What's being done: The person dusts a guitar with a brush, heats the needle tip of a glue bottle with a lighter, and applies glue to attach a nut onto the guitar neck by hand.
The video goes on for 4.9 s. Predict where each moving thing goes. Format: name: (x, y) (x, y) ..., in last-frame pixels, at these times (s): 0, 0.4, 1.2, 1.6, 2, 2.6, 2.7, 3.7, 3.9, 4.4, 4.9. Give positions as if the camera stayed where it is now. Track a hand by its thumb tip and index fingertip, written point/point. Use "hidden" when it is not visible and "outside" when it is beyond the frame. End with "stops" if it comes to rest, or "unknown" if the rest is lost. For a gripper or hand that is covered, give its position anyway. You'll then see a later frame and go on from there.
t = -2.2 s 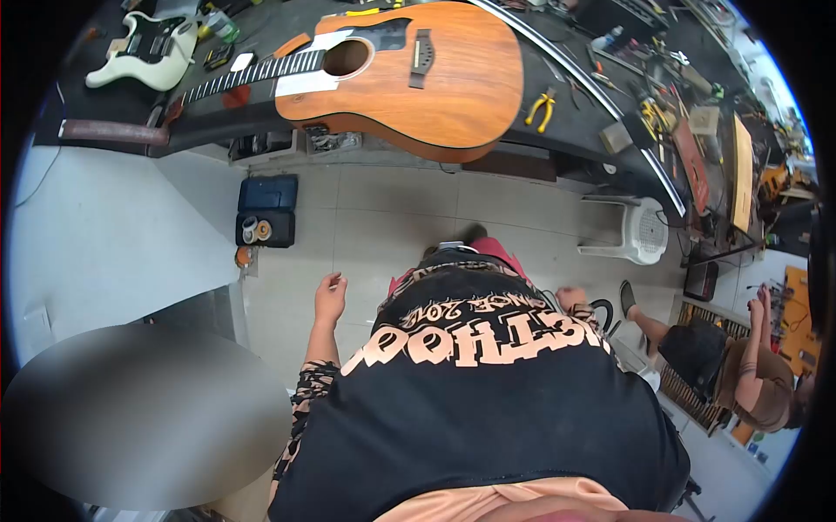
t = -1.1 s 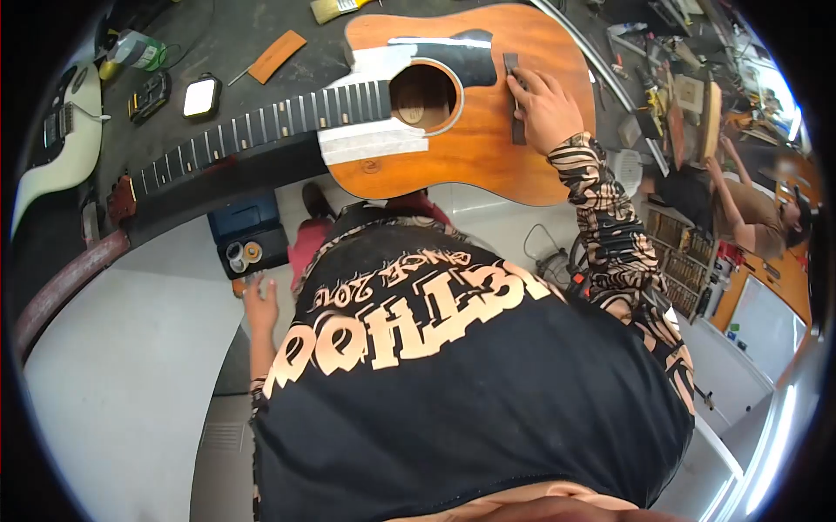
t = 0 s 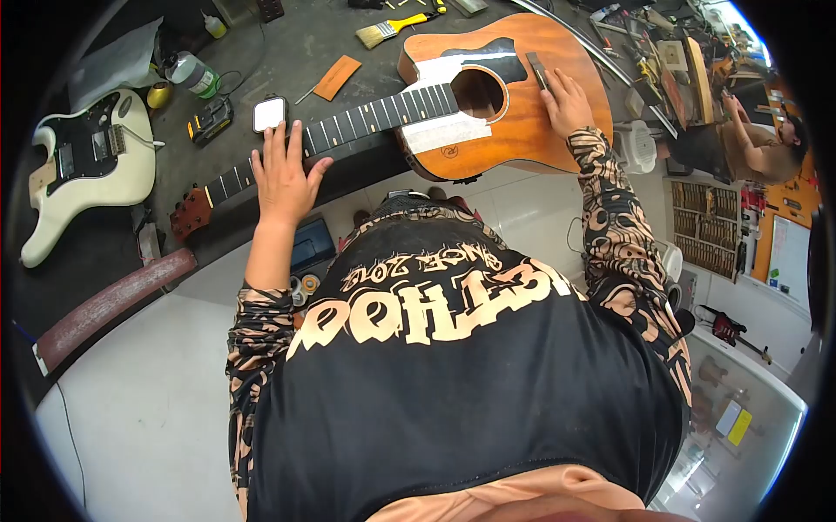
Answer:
yellow-handled paintbrush: (392, 27) (392, 27) (392, 27) (382, 16) (503, 1) (443, 166) (454, 75) (346, 73) (311, 87) (255, 130) (200, 203)
left hand: (325, 159)/(295, 123) (398, 136)/(357, 107) (421, 317)/(389, 318) (463, 370)/(447, 385) (418, 356)/(399, 364) (388, 334)/(370, 338) (382, 332)/(364, 335) (299, 321)/(294, 321) (320, 334)/(314, 337) (339, 340)/(334, 343) (330, 345)/(326, 344)
right hand: (543, 93)/(547, 72) (562, 109)/(571, 86) (435, 14)/(422, 7) (399, 7)/outside outside (457, 155)/(454, 139) (459, 104)/(462, 82) (358, 108)/(353, 97) (333, 126)/(321, 113) (275, 136)/(261, 121) (199, 177)/(187, 162)

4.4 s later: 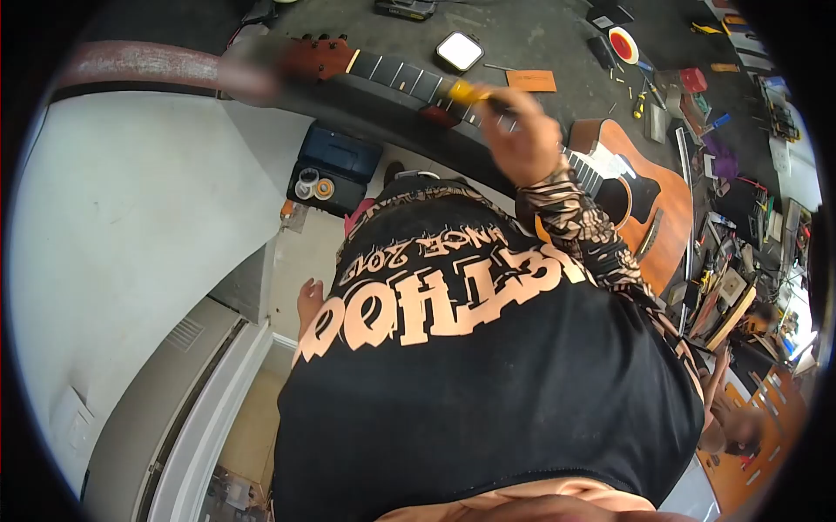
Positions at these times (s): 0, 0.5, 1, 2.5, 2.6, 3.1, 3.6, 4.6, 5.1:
yellow-handled paintbrush: (473, 95) (361, 95) (350, 62) (385, 98) (402, 67) (473, 119) (450, 85) (533, 125) (622, 274)
left hand: (323, 281)/(314, 279) (309, 276)/(305, 272) (305, 277)/(300, 276) (294, 201)/(288, 193) (299, 196)/(292, 185) (367, 111)/(355, 72) (377, 113)/(375, 67) (396, 124)/(401, 69) (403, 113)/(413, 64)
right hand: (477, 115)/(486, 95) (383, 72)/(389, 49) (366, 54)/(371, 20) (400, 87)/(411, 56) (431, 77)/(445, 50) (489, 128)/(500, 111) (463, 91)/(479, 67) (494, 152)/(521, 133) (597, 255)/(622, 257)

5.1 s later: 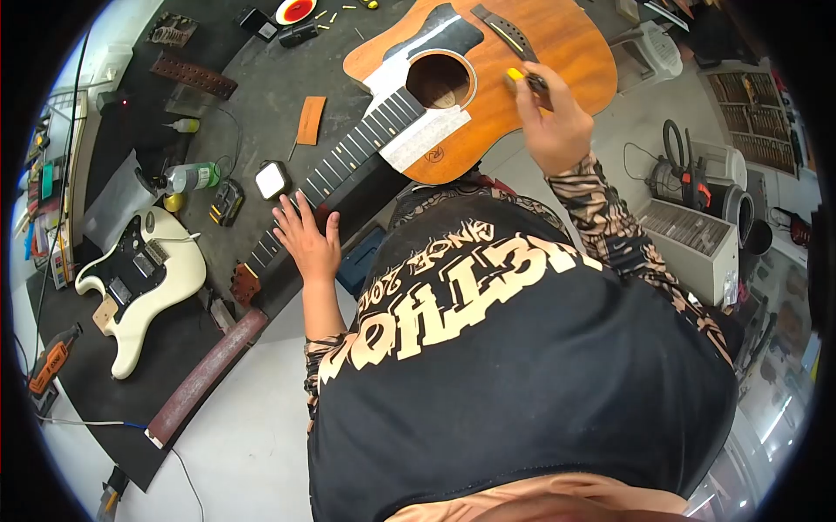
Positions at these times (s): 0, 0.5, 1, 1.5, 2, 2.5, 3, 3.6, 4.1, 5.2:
yellow-handled paintbrush: (519, 78) (637, 68) (470, 0) outside outside (602, 35) (623, 89) (690, 70) outside outside
left hand: (336, 213)/(297, 193) (364, 166)/(328, 139) (361, 168)/(326, 141) (361, 168)/(325, 141) (362, 165)/(324, 141) (395, 122)/(360, 87) (461, 85)/(436, 43) (511, 52)/(482, 21) (508, 52)/(479, 27) (530, 61)/(480, 27)
right hand: (493, 99)/(499, 73) (609, 68)/(621, 59) (469, 16)/outside outside outside (603, 38)/(597, 19) (620, 87)/(620, 65) (703, 75)/(708, 68) (613, 3)/(601, 2) (632, 84)/(639, 75)

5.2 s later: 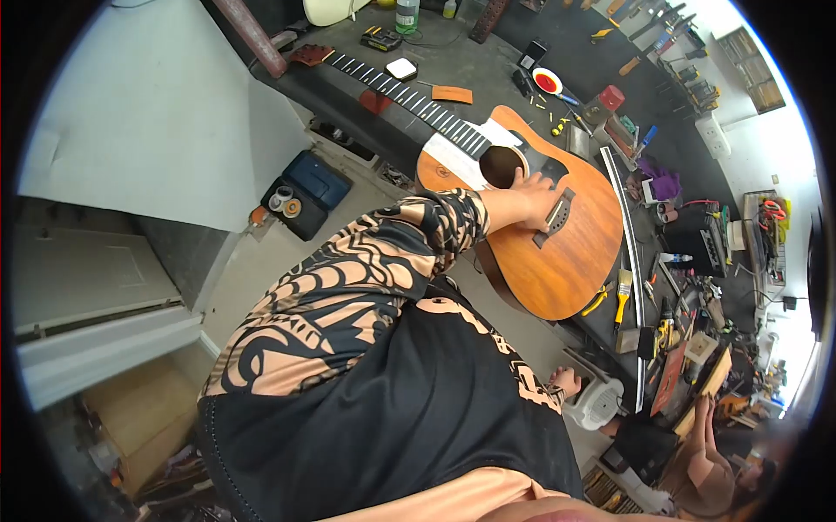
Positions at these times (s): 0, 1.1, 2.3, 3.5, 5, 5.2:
left hand: (545, 225)/(558, 186) (312, 56)/(323, 34) (481, 175)/(498, 161) (669, 293)/(673, 286) (677, 261)/(674, 253) (687, 267)/(682, 258)
right hand: (565, 369)/(576, 377) (491, 320)/(500, 319) (398, 412)/(397, 414) (514, 439)/(508, 439) (679, 269)/(677, 279) (696, 286)/(695, 286)

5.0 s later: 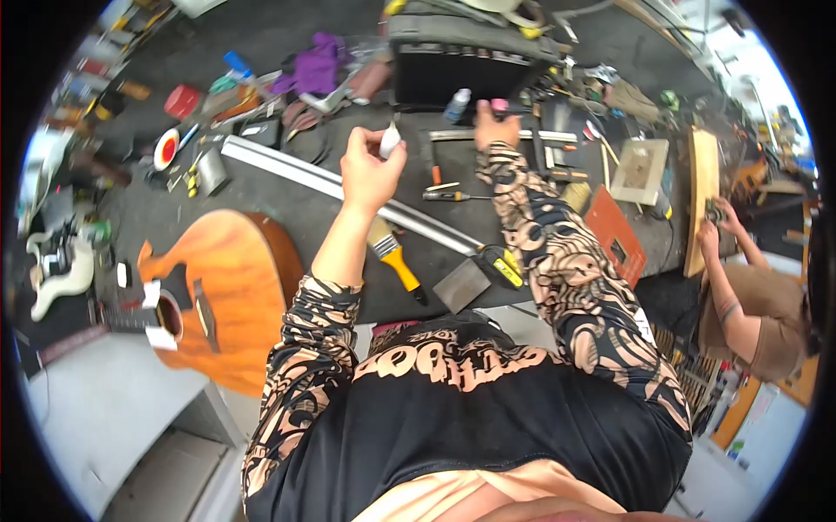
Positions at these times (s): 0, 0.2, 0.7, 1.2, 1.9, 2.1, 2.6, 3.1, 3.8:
white glue bottle with needle tip: (389, 141) (333, 190) (270, 444) (214, 482) (185, 506) (158, 502) (136, 495) (132, 498) (133, 507)
black and pink torch lighter: (499, 111) (508, 147) (472, 453) (285, 480) (139, 453) (121, 456) (112, 461) (114, 471) (117, 474)
left hand: (403, 143)/(383, 141) (351, 196)/(330, 193) (282, 446)/(264, 443) (217, 482)/(216, 484) (183, 503)/(186, 507) (156, 500)/(160, 504) (134, 492)/(137, 497) (131, 495)/(133, 500) (132, 503)/(133, 509)
right hand: (478, 105)/(495, 116) (497, 128)/(502, 123) (502, 397)/(479, 401) (297, 449)/(308, 449) (129, 445)/(144, 452) (111, 447)/(124, 457) (103, 456)/(114, 465) (106, 468)/(117, 476) (104, 470)/(119, 481)

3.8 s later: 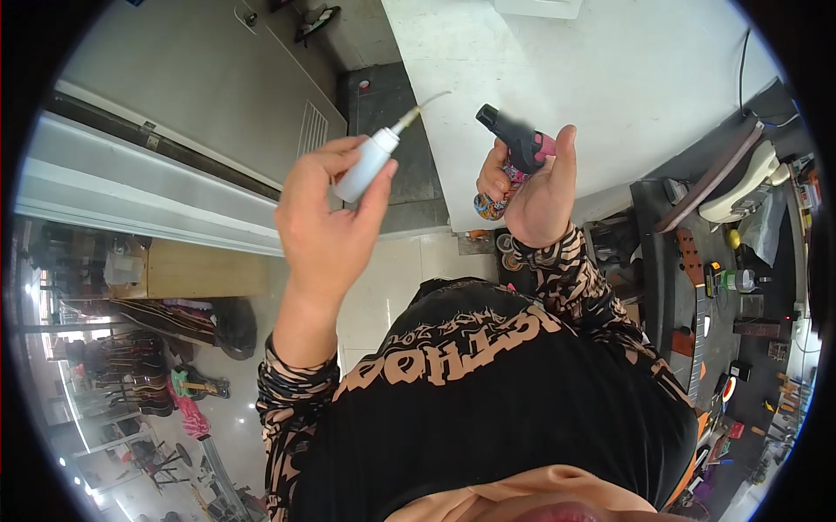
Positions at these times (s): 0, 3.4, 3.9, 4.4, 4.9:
black and pink torch lighter: (517, 154) (717, 234) stops

